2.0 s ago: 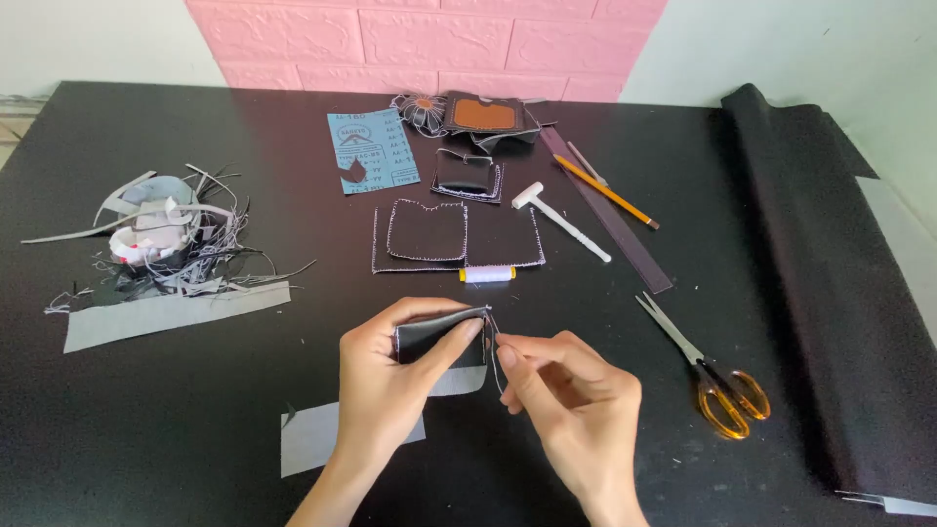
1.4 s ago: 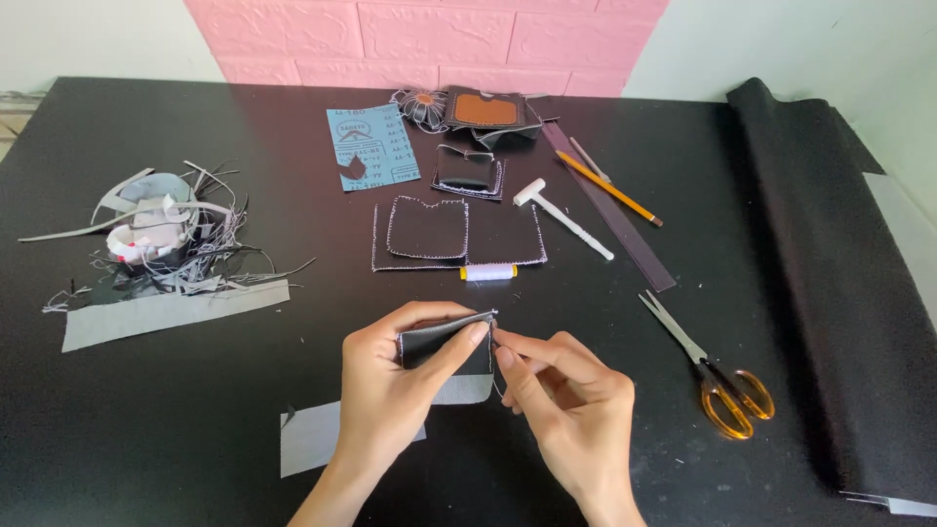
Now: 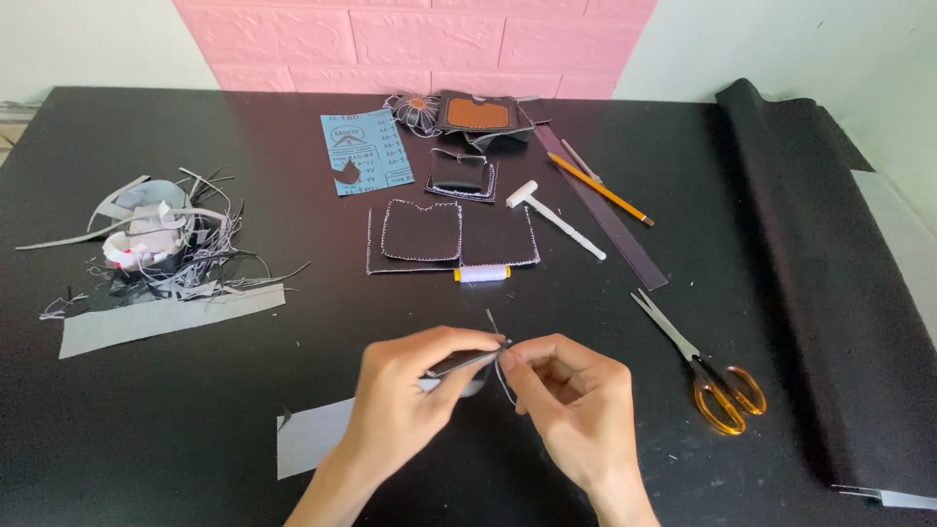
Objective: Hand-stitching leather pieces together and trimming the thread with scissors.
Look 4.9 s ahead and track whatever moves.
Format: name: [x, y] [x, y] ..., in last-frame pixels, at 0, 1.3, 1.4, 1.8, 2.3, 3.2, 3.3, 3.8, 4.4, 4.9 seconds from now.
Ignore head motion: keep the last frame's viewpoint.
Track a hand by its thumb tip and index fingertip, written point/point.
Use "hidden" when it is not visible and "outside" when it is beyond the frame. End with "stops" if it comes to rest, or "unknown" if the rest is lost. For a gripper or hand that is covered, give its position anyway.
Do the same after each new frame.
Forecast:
black leather pouch with gray flap: [466, 369] [458, 375] [460, 379] [459, 373] [452, 367] [464, 386] [464, 387] [463, 378] [455, 380] [448, 357]
sewing needle with white thread: [498, 332] [503, 330] [502, 336] [508, 330] [582, 256] [659, 235] [668, 233] [716, 215] [743, 210] [727, 203]
left hand: [489, 359]/[497, 346] [492, 355]/[492, 336] [493, 356]/[487, 341] [492, 349]/[491, 335] [482, 347]/[485, 332] [493, 371]/[497, 358] [494, 371]/[499, 359] [493, 360]/[493, 351] [485, 357]/[486, 350] [476, 364]/[467, 312]
right hand: [508, 358]/[501, 369] [512, 331]/[479, 339] [506, 336]/[491, 348] [509, 318]/[514, 332] [590, 241]/[593, 234] [673, 223]/[672, 220] [682, 222]/[678, 220] [709, 216]/[702, 212] [730, 215]/[740, 203] [716, 214]/[713, 206]

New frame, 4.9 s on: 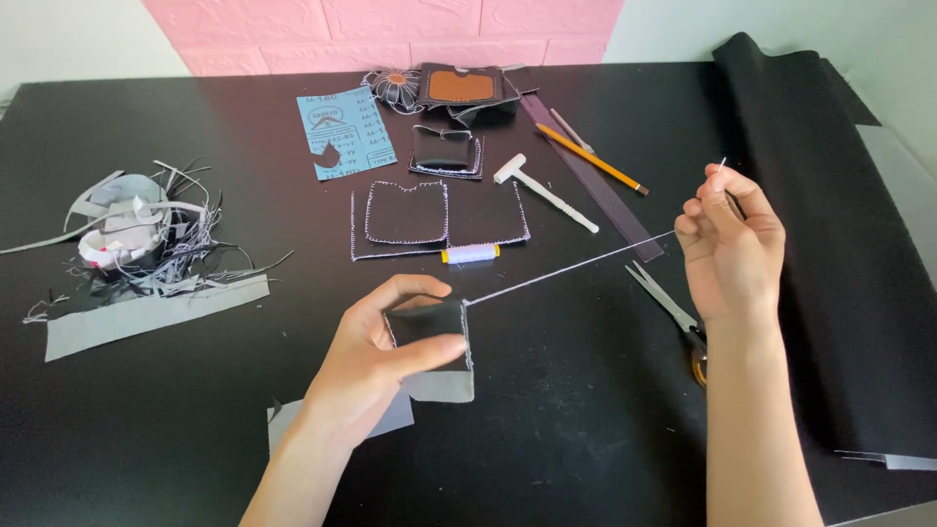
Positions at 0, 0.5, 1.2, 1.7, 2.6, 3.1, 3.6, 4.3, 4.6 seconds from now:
black leather pouch with gray flap: [432, 344] [432, 339] [422, 288] [419, 282] [322, 261] [382, 286] [397, 271] [441, 344] [431, 343]
sewing needle with white thread: [720, 167] [693, 179] [687, 185] [698, 183] [585, 330] [640, 254] [672, 224] [634, 242] [483, 289]
left hand: [460, 349]/[450, 297] [436, 301]/[448, 295] [421, 297]/[412, 272] [407, 296]/[416, 304] [303, 261]/[278, 228] [383, 300]/[398, 286] [386, 287]/[388, 293] [448, 311]/[451, 299] [446, 307]/[451, 295]
right hand: [709, 179]/[706, 171] [684, 184]/[681, 184] [685, 192]/[678, 191] [695, 193]/[688, 188] [578, 327]/[590, 332] [637, 251]/[634, 262] [678, 225]/[680, 215] [644, 237]/[635, 226] [496, 304]/[482, 296]

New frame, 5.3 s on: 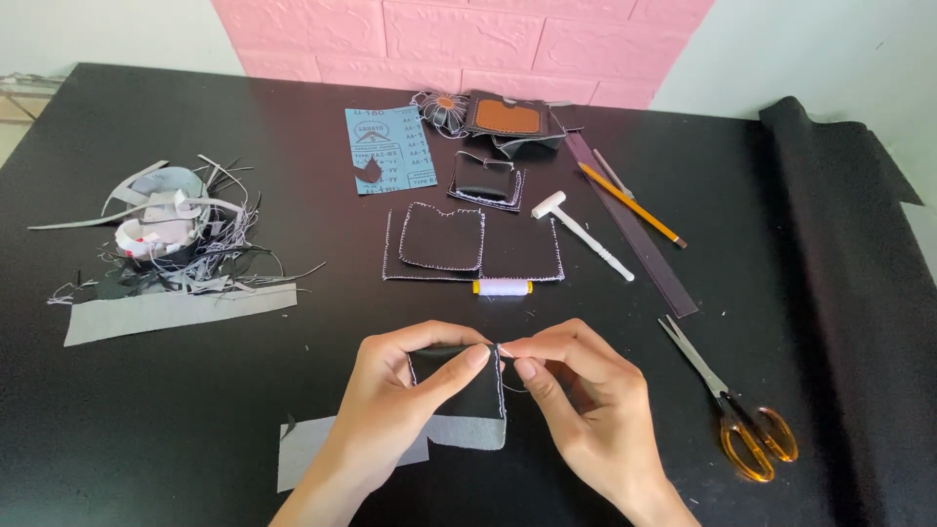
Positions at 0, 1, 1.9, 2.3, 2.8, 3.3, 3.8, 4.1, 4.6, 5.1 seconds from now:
black leather pouch with gray flap: [463, 394] [465, 405] [462, 406] [459, 406] [462, 414] [465, 424] [467, 425] [471, 420] [470, 411] [468, 399]
sewing needle with white thread: [504, 350] [507, 356] [505, 356] [503, 356] [506, 364] [509, 372] [510, 372] [515, 363] [511, 359] [586, 335]
left hand: [484, 349]/[494, 351] [492, 357]/[506, 359] [492, 358]/[501, 356] [488, 357]/[500, 359] [496, 370]/[502, 368] [504, 378]/[506, 379] [507, 378]/[509, 380] [506, 373]/[511, 370] [502, 364]/[505, 367] [496, 359]/[501, 354]
right hand: [522, 365]/[502, 351] [521, 364]/[506, 364] [518, 367]/[504, 366] [514, 369]/[501, 361] [527, 358]/[507, 369] [547, 362]/[514, 377] [536, 358]/[516, 380] [518, 359]/[520, 360] [513, 353]/[515, 362] [651, 320]/[641, 329]

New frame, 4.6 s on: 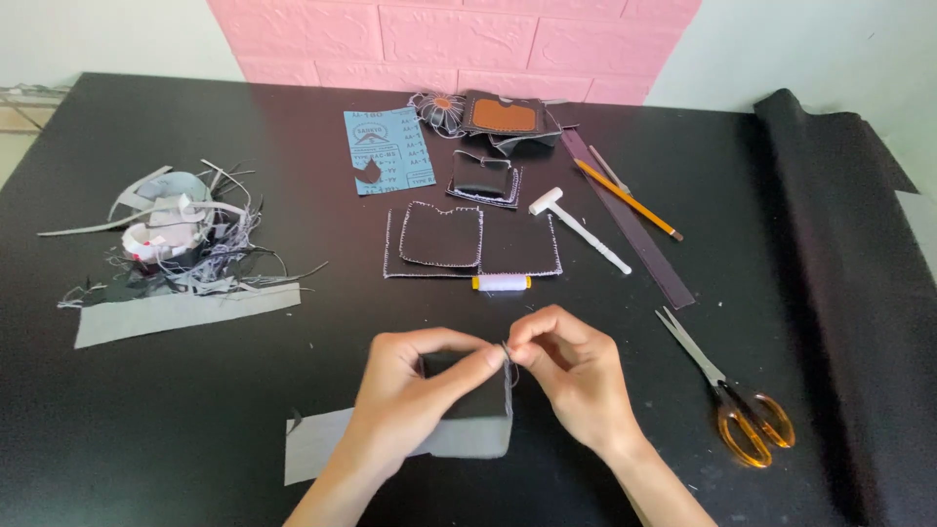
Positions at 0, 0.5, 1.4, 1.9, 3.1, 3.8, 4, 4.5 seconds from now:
black leather pouch with gray flap: [468, 400] [467, 389] [449, 365] [454, 369] [460, 381] [452, 369] [452, 369] [457, 384]
sewing needle with white thread: [508, 350] [580, 323] [694, 299] [495, 344] [497, 344] [484, 335] [482, 333] [481, 327]
left hand: [499, 353]/[502, 357] [493, 349]/[498, 345] [467, 328]/[472, 324] [475, 332]/[479, 326] [484, 351]/[481, 347] [469, 338]/[467, 330] [472, 339]/[471, 330] [478, 350]/[483, 347]
right hand: [510, 344]/[512, 352] [641, 306]/[632, 316] [712, 289]/[707, 269] [505, 360]/[498, 358] [505, 361]/[497, 354] [494, 356]/[491, 364] [489, 360]/[492, 379] [492, 358]/[490, 365]

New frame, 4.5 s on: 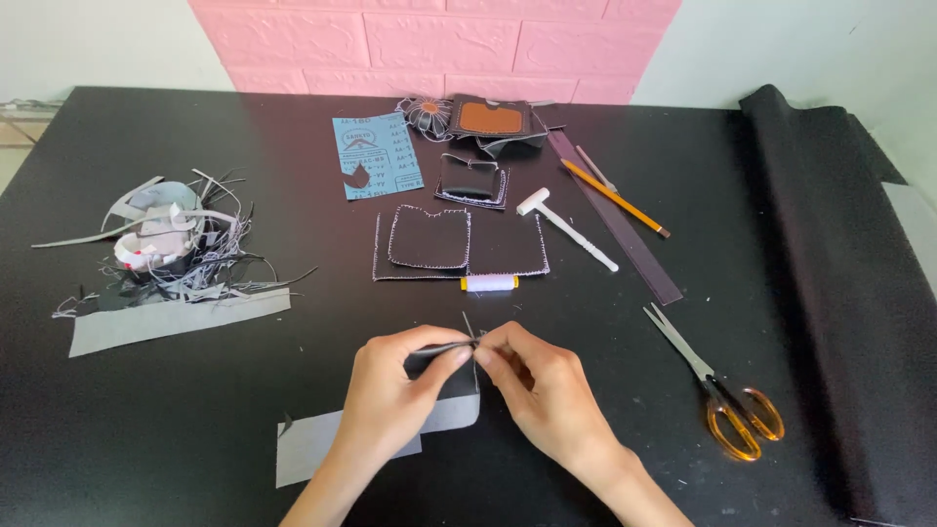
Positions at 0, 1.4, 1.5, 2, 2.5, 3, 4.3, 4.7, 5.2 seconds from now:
black leather pouch with gray flap: [447, 384] [458, 410] [456, 417] [452, 418] [453, 413] [446, 394] [445, 360] stops
sewing needle with white thread: [468, 326] [529, 335] [570, 306] [648, 274] [663, 274] [665, 280] [527, 323] [478, 333] [474, 337]
left hand: [465, 349]/[471, 347] [489, 372]/[498, 378] [488, 373]/[502, 400] [492, 377]/[504, 380] [490, 367]/[499, 381] [473, 352]/[484, 357] [461, 327]/[466, 320] [461, 329]/[454, 318] [462, 330]/[460, 325]
right hand: [480, 357]/[478, 364] [534, 321]/[541, 327] [572, 302]/[582, 306] [664, 260]/[659, 265] [667, 268]/[669, 265] [666, 272]/[669, 268] [542, 317]/[538, 290] [488, 345]/[480, 342] [485, 350]/[478, 343]

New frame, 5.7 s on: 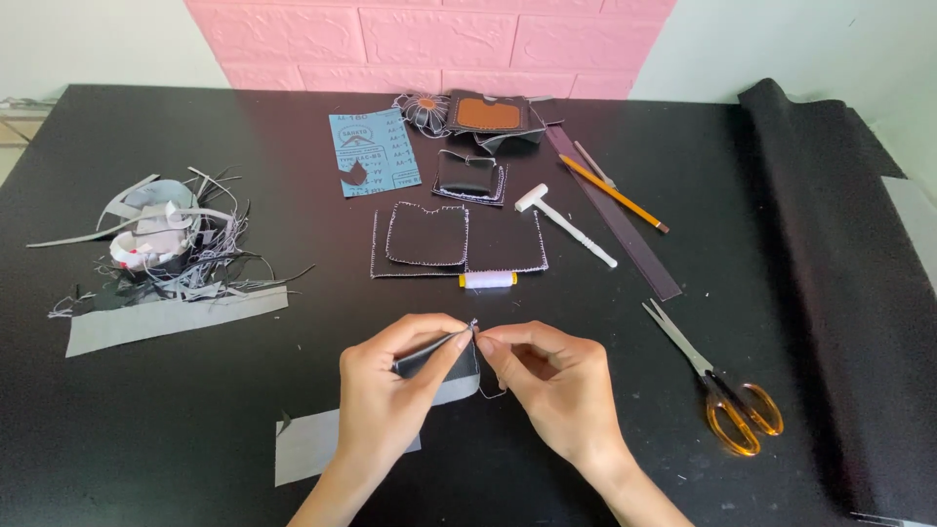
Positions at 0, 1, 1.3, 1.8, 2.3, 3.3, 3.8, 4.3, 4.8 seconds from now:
black leather pouch with gray flap: [442, 365] [435, 352] [445, 357] [431, 355] [419, 350] [451, 404] [447, 415] [441, 398] [464, 412]
sewing needle with white thread: [474, 335] [464, 325] [470, 323] [452, 296] [452, 302] [507, 332] [681, 265] [745, 251] [756, 256]
left hand: [464, 337]/[466, 335] [452, 329]/[453, 321] [461, 333]/[463, 325] [453, 329]/[458, 311] [434, 325]/[449, 317] [486, 366]/[493, 366] [484, 382]/[497, 388] [473, 364]/[484, 361] [505, 386]/[508, 382]
right hand: [485, 347]/[477, 340] [480, 342]/[476, 354] [487, 338]/[481, 347] [479, 342]/[472, 360] [516, 350]/[514, 363] [517, 321]/[516, 334] [697, 252]/[691, 260] [709, 293]/[739, 263] [743, 256]/[744, 270]

